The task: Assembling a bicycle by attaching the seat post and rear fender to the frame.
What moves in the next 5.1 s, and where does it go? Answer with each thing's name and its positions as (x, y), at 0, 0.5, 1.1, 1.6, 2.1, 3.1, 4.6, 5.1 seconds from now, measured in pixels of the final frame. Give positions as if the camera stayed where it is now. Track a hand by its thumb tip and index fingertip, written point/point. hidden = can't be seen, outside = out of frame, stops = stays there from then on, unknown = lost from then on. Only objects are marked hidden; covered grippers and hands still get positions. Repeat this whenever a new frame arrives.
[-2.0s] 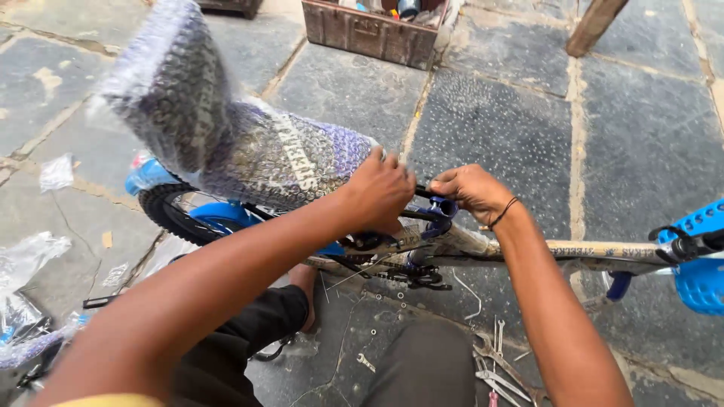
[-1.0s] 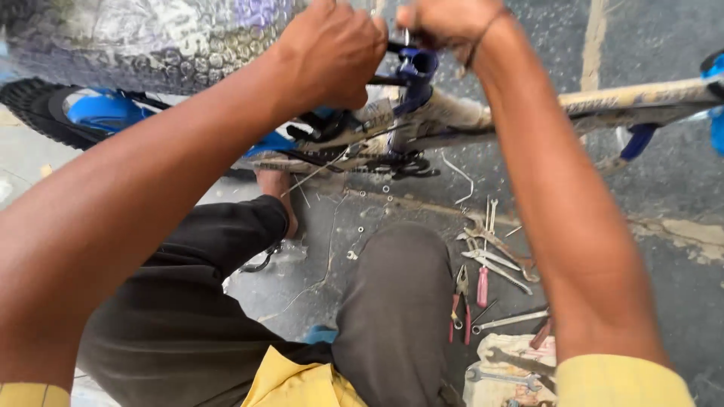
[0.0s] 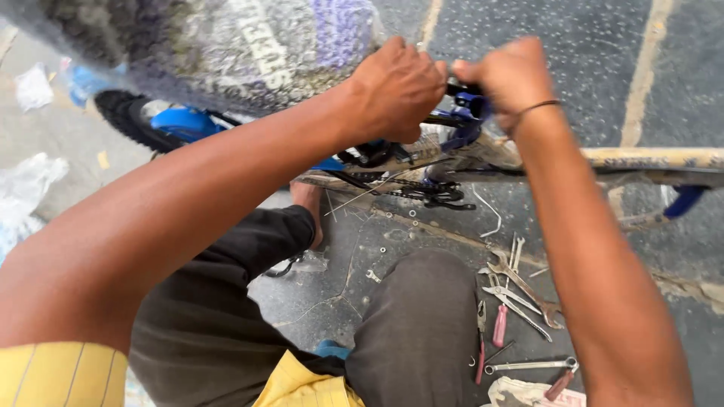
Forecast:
bubble-wrapped rear carrier seat with blue guards: (232, 57) (236, 50) outside (206, 2) (216, 5) (198, 9) (196, 46) (191, 37)
pink-handled pliers: (481, 337) (481, 337) hidden hidden (528, 323) (534, 258) (509, 190) (501, 194)
left hand: (401, 123)/(414, 81) (412, 122)/(423, 85) (395, 94)/(400, 71) (392, 100)/(392, 77) (367, 93)/(371, 80) (372, 107)/(378, 82) (378, 138)/(395, 84) (381, 141)/(398, 88)
right hand: (453, 66)/(466, 73) (638, 130)/(625, 136) (457, 224)/(458, 219) (449, 328)/(454, 317) (519, 364)/(526, 340) (487, 315)/(471, 298) (483, 225)/(511, 193) (473, 224)/(508, 197)

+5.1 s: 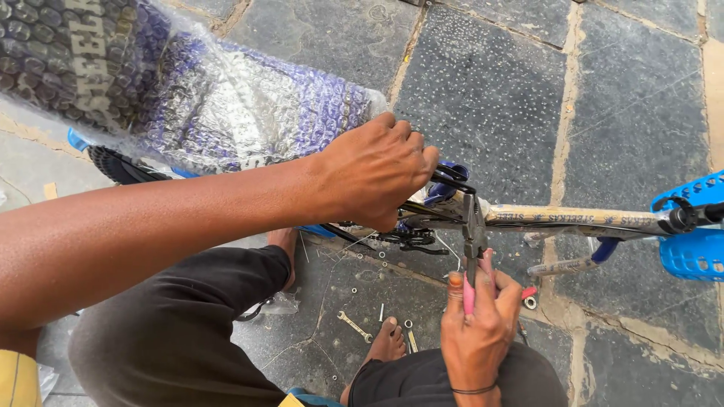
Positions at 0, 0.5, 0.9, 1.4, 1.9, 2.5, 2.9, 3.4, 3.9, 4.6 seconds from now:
bubble-wrapped rear carrier seat with blue guards: (221, 102) (222, 104) (219, 108) (220, 109) (221, 110) (212, 104) (227, 102) (224, 106) (222, 71) (259, 85)
pink-handled pliers: (475, 251) (543, 249) (526, 235) (512, 219) (508, 219) (508, 192) (554, 241) hidden hidden hidden
left hand: (381, 203)/(399, 161) (376, 196)/(395, 163) (374, 205)/(394, 167) (375, 209)/(395, 169) (391, 215)/(412, 184) (392, 213)/(413, 185) (382, 207)/(409, 186) (399, 205)/(405, 185) (404, 139)/(409, 124) (410, 148)/(409, 137)
right hand: (453, 276)/(481, 254) (531, 273)/(555, 243) (535, 268)/(557, 242) (531, 248)/(542, 237) (527, 237)/(553, 236) (542, 196)/(569, 194) (552, 273)/(571, 244) unknown

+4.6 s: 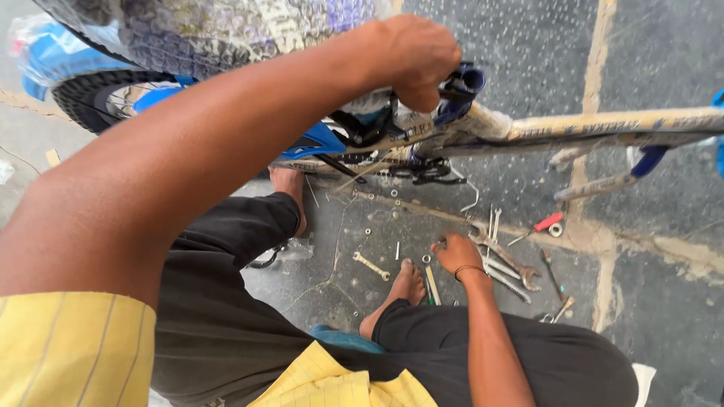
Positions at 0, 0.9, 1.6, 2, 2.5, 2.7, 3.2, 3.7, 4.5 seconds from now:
bubble-wrapped rear carrier seat with blue guards: (232, 28) outside (230, 4) (240, 1) (231, 4) outside outside outside outside
small silver bolt: (397, 250) hidden (495, 64) (484, 59) (483, 53) (486, 46) (489, 38) (499, 45) (489, 57)
left hand: (416, 86)/(415, 74) (410, 95)/(420, 67) (415, 104)/(422, 81) (413, 101)/(420, 81) (413, 104)/(424, 76) (412, 105)/(424, 75) (418, 92)/(421, 11) outside outside
right hand: (434, 241)/(443, 234) (470, 192)/(475, 191) (495, 54)/(488, 49) (476, 48)/(476, 50) (472, 56)/(471, 53) (478, 59)/(473, 56) (485, 53)/(478, 49) (496, 60)/(487, 55) (487, 68)/(483, 65)

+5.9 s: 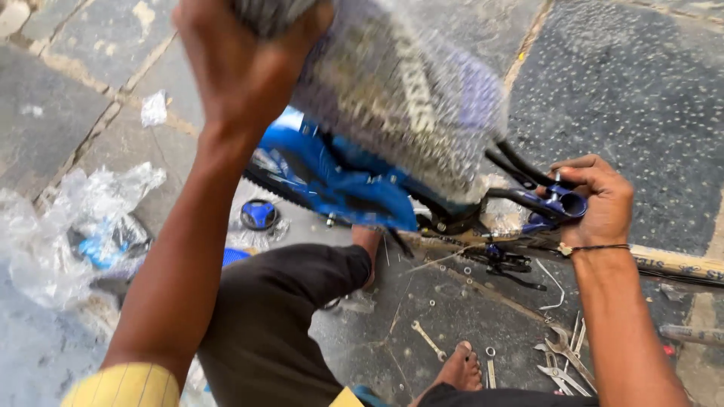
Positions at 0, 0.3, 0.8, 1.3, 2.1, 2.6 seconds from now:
bubble-wrapped rear carrier seat with blue guards: (373, 90) (358, 99) (355, 92) (358, 86) (344, 86) (333, 87)
left hand: (319, 27)/outside (303, 49)/(259, 1) (295, 49)/outside (299, 35)/outside (297, 40)/outside (269, 64)/outside

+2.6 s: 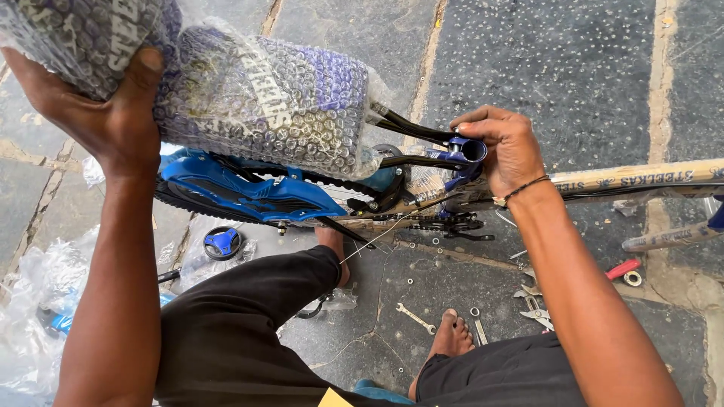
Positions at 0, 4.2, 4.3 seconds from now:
bubble-wrapped rear carrier seat with blue guards: (232, 96) (472, 100) (458, 31)
left hand: (154, 87)/(24, 41) (396, 89)/(342, 30) (425, 161)/(392, 128)
right hand: (469, 128)/(461, 124) (440, 176)/(461, 154) (448, 172)/(460, 153)

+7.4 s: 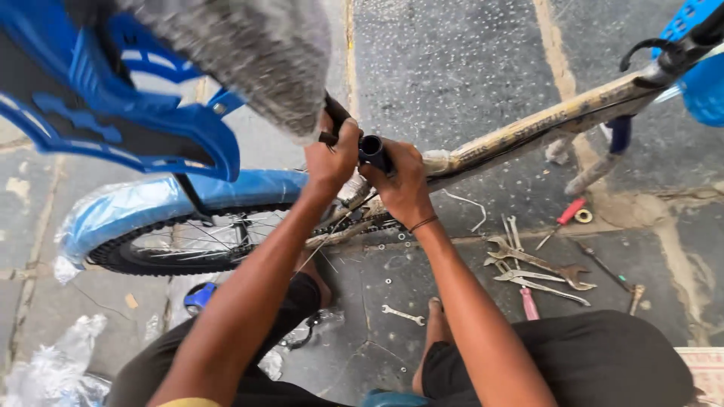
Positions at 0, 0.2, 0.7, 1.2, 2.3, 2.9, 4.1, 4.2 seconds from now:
bubble-wrapped rear carrier seat with blue guards: (215, 62) (189, 66) (210, 100) (215, 97) (201, 76) (195, 65) (191, 57) (191, 58)
small metal nut: hidden hidden hidden hidden (460, 242) (368, 161) hidden hidden
left hand: (356, 124)/(349, 120) (342, 119)/(343, 116) (346, 116)/(346, 116) (347, 113)/(347, 113) (353, 121)/(352, 120) stops
right hand: (360, 169)/(371, 147) (362, 165)/(373, 140) (408, 256)/(413, 244) (395, 263)/(399, 256) (437, 215)/(439, 218) (367, 169)/(370, 161) (373, 167)/(375, 156) (373, 166)/(373, 158)

